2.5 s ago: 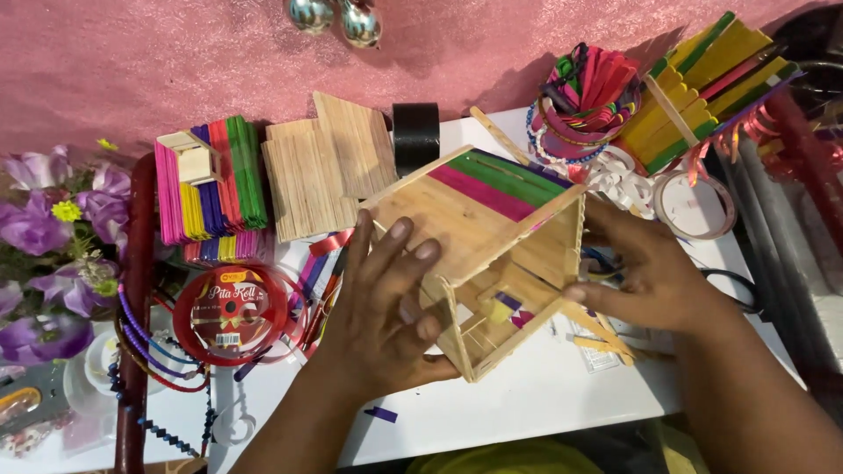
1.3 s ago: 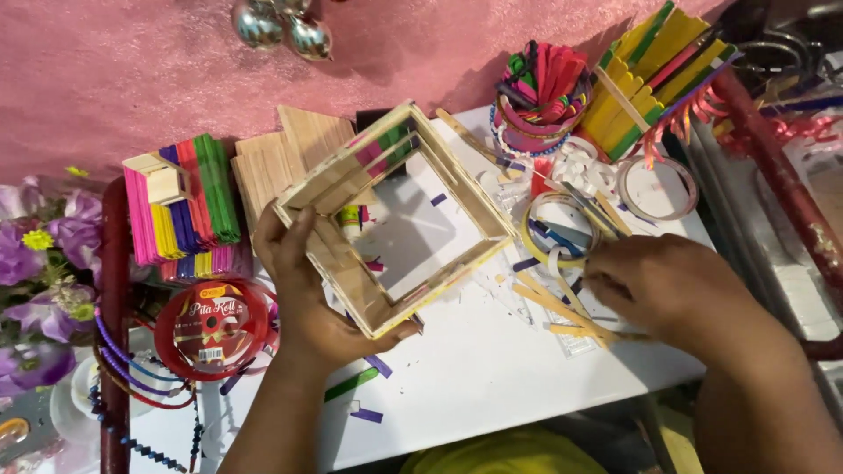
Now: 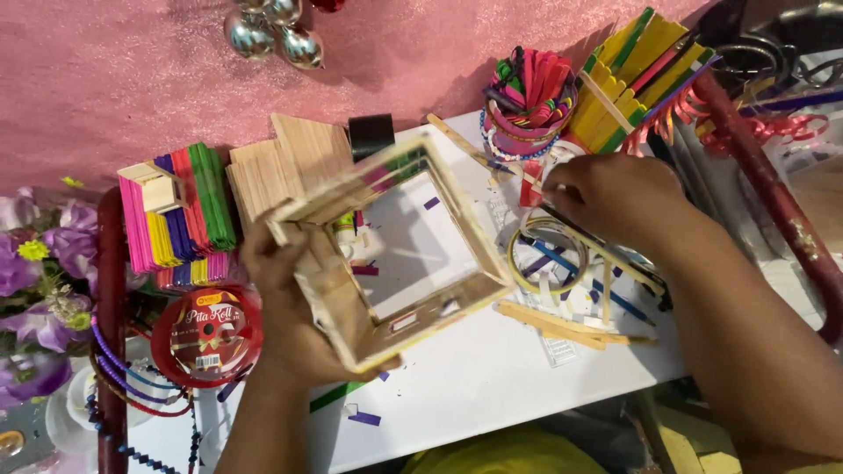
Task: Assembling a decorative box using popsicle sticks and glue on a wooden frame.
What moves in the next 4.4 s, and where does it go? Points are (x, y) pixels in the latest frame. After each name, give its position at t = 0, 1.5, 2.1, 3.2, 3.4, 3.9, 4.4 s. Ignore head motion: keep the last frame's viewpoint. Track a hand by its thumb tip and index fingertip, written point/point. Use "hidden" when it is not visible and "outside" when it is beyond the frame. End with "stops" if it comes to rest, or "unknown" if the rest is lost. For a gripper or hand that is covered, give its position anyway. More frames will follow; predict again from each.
popsicle stick box: (391, 250) (452, 270) stops
plain popsicle stick with double-sided tape: hidden (504, 147) (468, 195) (498, 232) (482, 239) (489, 253) (491, 215)
left hand: (393, 346)/(306, 244) (437, 249)/(432, 223) (450, 187)/(447, 172) (458, 199)/(450, 132) (453, 190)/(452, 159) (445, 210)/(432, 184) (472, 228)/(483, 195)
right hand: (553, 194)/(554, 197) (568, 174)/(561, 147) (518, 214)/(498, 215) (494, 245)/(488, 233) (485, 255)/(467, 244) (546, 260)/(513, 243) (511, 224)/(494, 215)

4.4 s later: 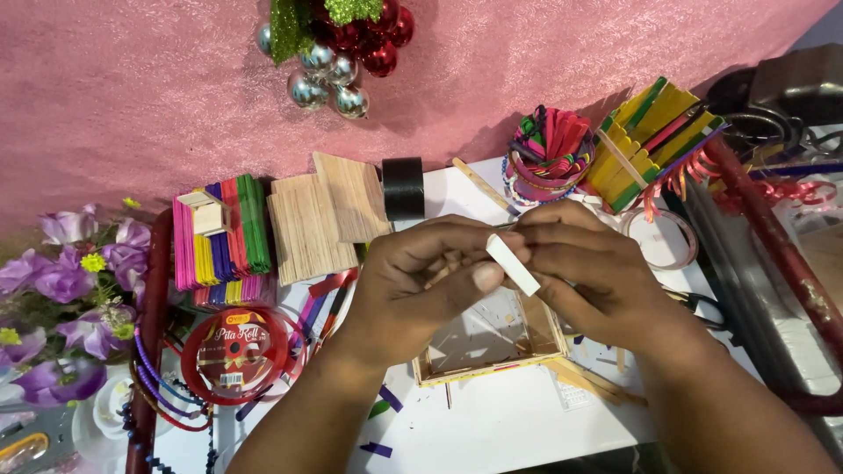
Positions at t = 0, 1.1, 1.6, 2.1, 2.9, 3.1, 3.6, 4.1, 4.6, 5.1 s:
plain popsicle stick with double-sided tape: (514, 265) (452, 229) (444, 222) (465, 243) (518, 307) (517, 324) (488, 315) (479, 251) (485, 245) (489, 255)
yellow and black utility knife: (633, 293) (633, 293) (621, 259) (524, 260) (562, 252) (557, 261) (574, 263) (656, 216) (611, 240) (588, 289)
left hand: (497, 277)/(509, 248) (451, 241)/(449, 233) (445, 230)/(451, 204) (472, 251)/(469, 233) (502, 263)/(501, 230) (508, 279)/(517, 245) (509, 273)/(506, 260) (472, 242)/(484, 208) (480, 264)/(474, 238) (497, 275)/(492, 244)
right hand: (531, 273)/(516, 263) (610, 281)/(604, 262) (636, 274)/(626, 255) (557, 273)/(503, 227) (531, 272)/(523, 268) (517, 285)/(529, 282) (528, 281)/(526, 254) (580, 225)/(603, 217) (538, 252)/(553, 227) (519, 284)/(521, 272)

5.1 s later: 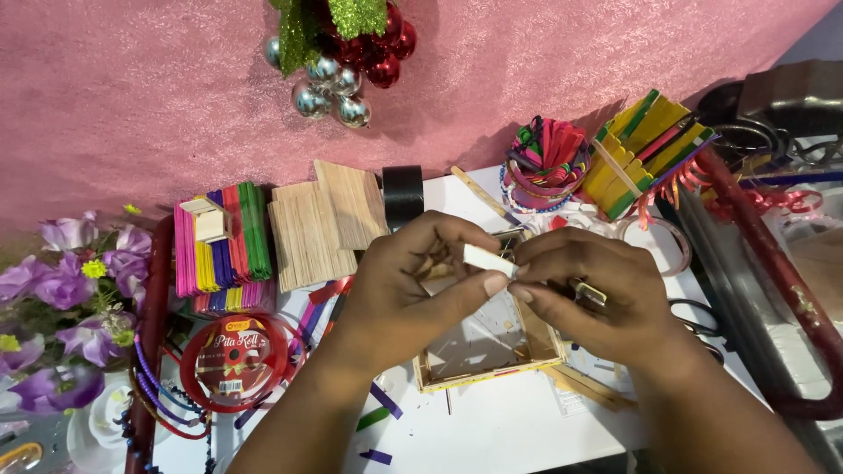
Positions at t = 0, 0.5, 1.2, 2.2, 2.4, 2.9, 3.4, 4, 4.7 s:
plain popsicle stick with double-sided tape: (490, 262) (486, 253) (489, 247) (477, 275) (484, 268) (490, 271) (492, 273) (490, 276) (488, 268)
yellow and black utility knife: (589, 294) (560, 287) (529, 265) (519, 280) (519, 282) stops
left hand: (498, 281)/(493, 252) (489, 275)/(483, 239) (487, 266)/(481, 234) (477, 293)/(465, 261) (484, 290)/(475, 256) (487, 295)/(479, 256) (492, 294)/(480, 263) (491, 292)/(479, 265) (488, 283)/(481, 260)
right hand: (519, 291)/(521, 278) (548, 314)/(506, 246) (544, 282)/(516, 229) (525, 295)/(499, 261) (533, 294)/(509, 259) (537, 299)/(511, 271) (537, 301)/(512, 271) (535, 304)/(509, 274) (533, 295)/(506, 269)

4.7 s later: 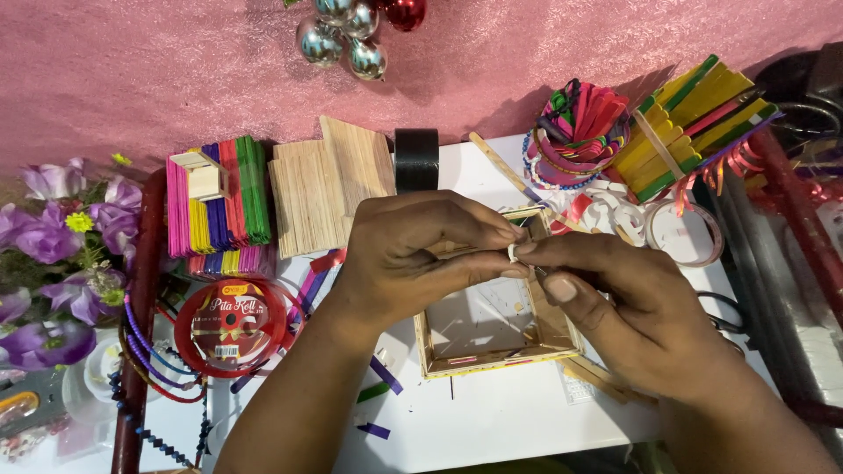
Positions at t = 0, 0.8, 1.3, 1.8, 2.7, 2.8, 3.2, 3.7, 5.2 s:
plain popsicle stick with double-sided tape: (514, 254) (517, 259) (518, 257) (517, 257) (505, 249) (500, 249) (520, 253) (443, 269) (541, 266)
yellow and black utility knife: (544, 276) (544, 278) (544, 277) (543, 274) (589, 291) (597, 295) (576, 296) (610, 254) hidden
white tape backing strip: hidden hidden hidden hidden (531, 241) (534, 238) (536, 237) (547, 211) hidden
left hand: (511, 271)/(507, 244) (515, 279)/(508, 246) (517, 280)/(509, 244) (516, 278)/(510, 245) (510, 274)/(489, 239) (507, 275)/(482, 237) (523, 270)/(509, 249) (407, 310)/(361, 264) (548, 282)/(534, 245)
right hand: (559, 285)/(530, 254) (564, 290)/(533, 255) (564, 290)/(531, 252) (563, 288)/(530, 252) (587, 269)/(558, 243) (592, 266)/(564, 237) (579, 287)/(543, 232) (609, 220)/(596, 196) (558, 293)/(555, 256)

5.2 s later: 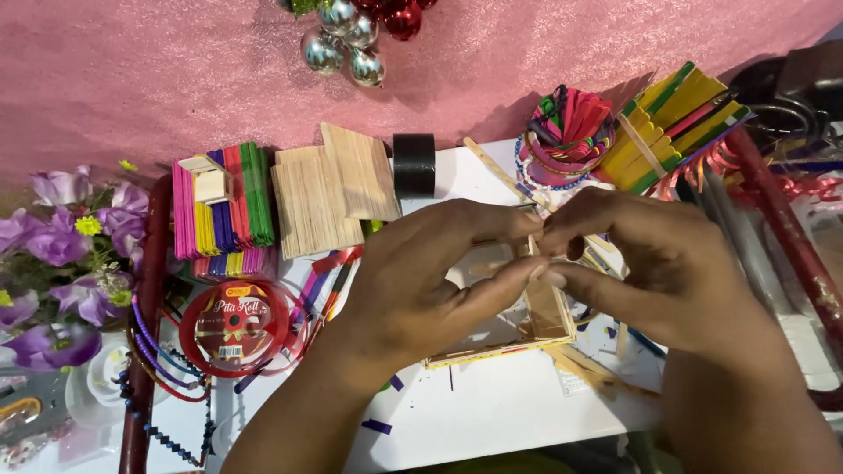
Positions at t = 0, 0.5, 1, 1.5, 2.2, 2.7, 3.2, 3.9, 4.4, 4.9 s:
popsicle stick box: (494, 292) (484, 286) (486, 289) (462, 280) (492, 284) (503, 287) (487, 275) (488, 272) (495, 271) (502, 268)
plain popsicle stick with double-sided tape: (535, 252) (537, 257) (678, 240) (623, 216) (698, 299) hidden hidden hidden hidden hidden
left hand: (542, 264)/(528, 229) (522, 335)/(497, 289) (467, 357)/(495, 354) (491, 389)/(478, 360) (480, 371)/(478, 376) (474, 419)/(483, 400) (459, 402)/(470, 391) (469, 408)/(472, 398) (472, 405)/(474, 396) (475, 406)/(478, 399)
right hand: (551, 279)/(548, 243) (592, 261)/(597, 237) (675, 241)/(678, 220) (669, 260)/(672, 251) (709, 350)/(715, 340) (527, 380)/(496, 358) (478, 340)/(472, 346) (498, 325)/(488, 329) (476, 316)/(476, 322) (490, 315)/(484, 317)

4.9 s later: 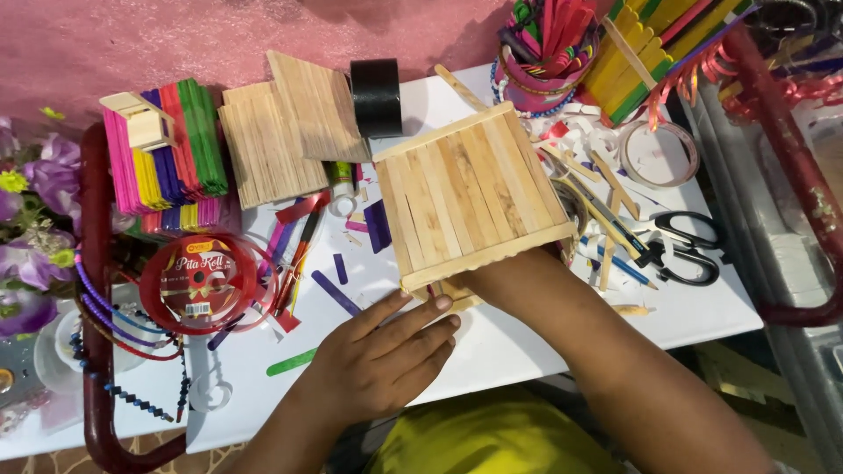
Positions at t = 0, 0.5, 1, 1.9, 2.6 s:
popsicle stick box: (472, 204) (465, 207) (441, 197) (435, 221) (386, 228)
yellowish tape roll: (564, 211) (564, 211) (564, 211) (564, 211) (548, 186)
left hand: (447, 349)/(451, 342) (447, 343)/(443, 347) (405, 377)/(401, 370) (418, 339)/(374, 212) (389, 333)/(374, 246)
right hand: (464, 257)/(458, 260) (460, 234)/(458, 238) (458, 283)/(461, 292) (628, 349)/(600, 344) (555, 226)/(543, 210)

